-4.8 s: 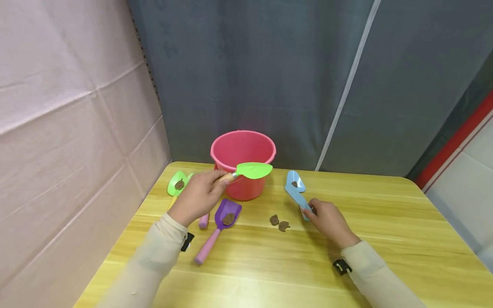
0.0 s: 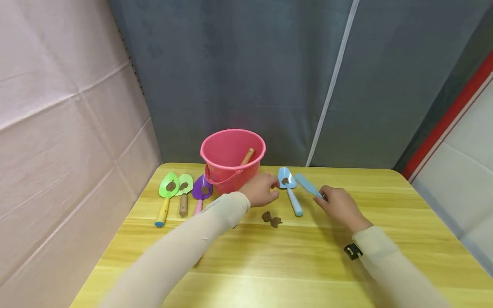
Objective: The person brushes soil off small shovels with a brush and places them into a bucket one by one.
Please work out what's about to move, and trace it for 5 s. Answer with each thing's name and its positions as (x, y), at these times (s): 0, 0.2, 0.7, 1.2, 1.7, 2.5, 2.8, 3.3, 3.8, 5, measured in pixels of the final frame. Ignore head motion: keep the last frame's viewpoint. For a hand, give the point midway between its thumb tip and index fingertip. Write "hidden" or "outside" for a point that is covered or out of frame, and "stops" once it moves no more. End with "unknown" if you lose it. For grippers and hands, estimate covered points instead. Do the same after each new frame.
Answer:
light blue shovel: (290, 189) (290, 189) (289, 188) (286, 187) (280, 188) (269, 189) (263, 197) (260, 208) (260, 210) (258, 214)
blue brush: (311, 188) (315, 184) (314, 179) (315, 180) (311, 180) (303, 176) (288, 185) (267, 206) (272, 205) (268, 211)
left hand: (279, 191) (288, 201) (304, 201) (292, 203) (278, 198) (257, 202) (250, 212) (247, 224) (248, 228) (246, 231)
right hand: (319, 201) (323, 196) (322, 190) (321, 191) (317, 192) (311, 191) (296, 199) (277, 221) (283, 219) (277, 226)

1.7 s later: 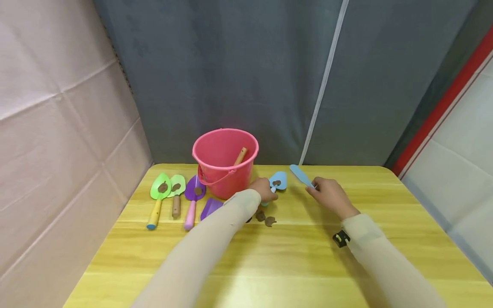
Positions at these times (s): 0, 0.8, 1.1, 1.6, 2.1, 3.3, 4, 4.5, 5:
light blue shovel: (273, 187) (263, 189) (257, 198) (254, 209) (254, 211) (252, 215) stops
blue brush: (304, 179) (297, 176) (281, 184) (261, 206) (266, 205) (262, 211) (277, 200) (258, 212) (264, 209)
left hand: (272, 198) (251, 203) (244, 213) (241, 225) (243, 228) stops
right hand: (311, 190) (305, 190) (290, 198) (271, 221) (277, 219) (271, 226) (286, 213) (270, 226) (274, 224)

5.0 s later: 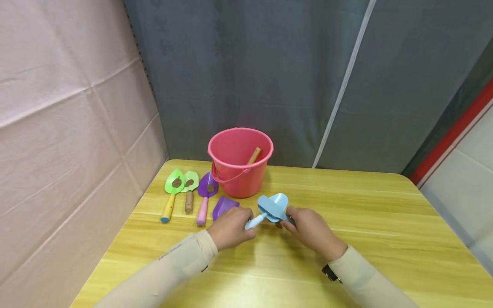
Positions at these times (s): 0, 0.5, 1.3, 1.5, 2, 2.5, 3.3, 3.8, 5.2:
blue brush: (276, 210) (278, 209) (281, 202) (269, 214) (275, 212) (286, 207) (271, 215) (279, 209) (298, 200)
left hand: (252, 231) (252, 232) (249, 232) (250, 232) (249, 232) (246, 236) (246, 235) (246, 235) (248, 221)
right hand: (286, 225) (289, 223) (290, 218) (280, 228) (285, 226) (295, 221) (282, 230) (289, 224) (306, 214)

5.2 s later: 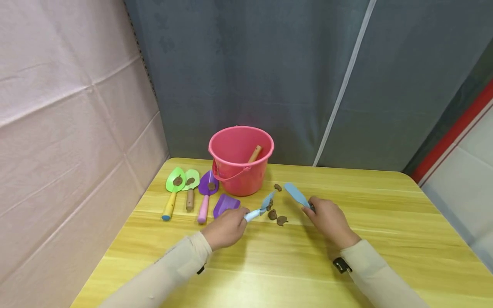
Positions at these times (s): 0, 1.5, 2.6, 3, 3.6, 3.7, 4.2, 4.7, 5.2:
blue brush: (299, 198) (292, 189) (272, 207) (285, 201) (268, 209) (267, 210) (282, 200) (283, 198) (273, 207)
left hand: (249, 219) (250, 227) (250, 232) stops
right hand: (307, 212) (299, 206) (285, 221) (295, 217) (281, 225) (280, 227) (292, 215) (291, 215) (283, 224)

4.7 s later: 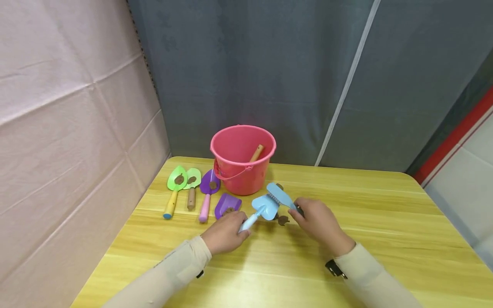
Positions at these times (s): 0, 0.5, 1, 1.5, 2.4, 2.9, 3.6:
light blue shovel: (259, 213) (260, 213) (259, 214) (258, 214) (258, 213) (259, 213) (253, 198)
blue brush: (284, 198) (274, 207) (292, 198) (267, 211) (279, 200) (279, 202) (295, 198)
left hand: (248, 232) (249, 232) (248, 233) (249, 233) (248, 232) (248, 231) (238, 217)
right hand: (292, 215) (284, 224) (299, 212) (281, 226) (289, 216) (288, 219) (302, 212)

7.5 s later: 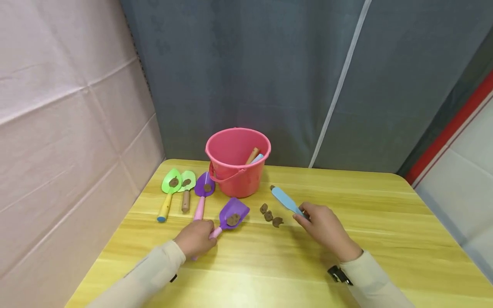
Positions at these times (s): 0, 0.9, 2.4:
blue brush: (289, 203) (267, 220) (265, 219)
square purple shovel with pink handle: (223, 227) (254, 222) (252, 224)
left hand: (212, 241) (245, 238) (243, 240)
right hand: (297, 219) (276, 234) (275, 235)

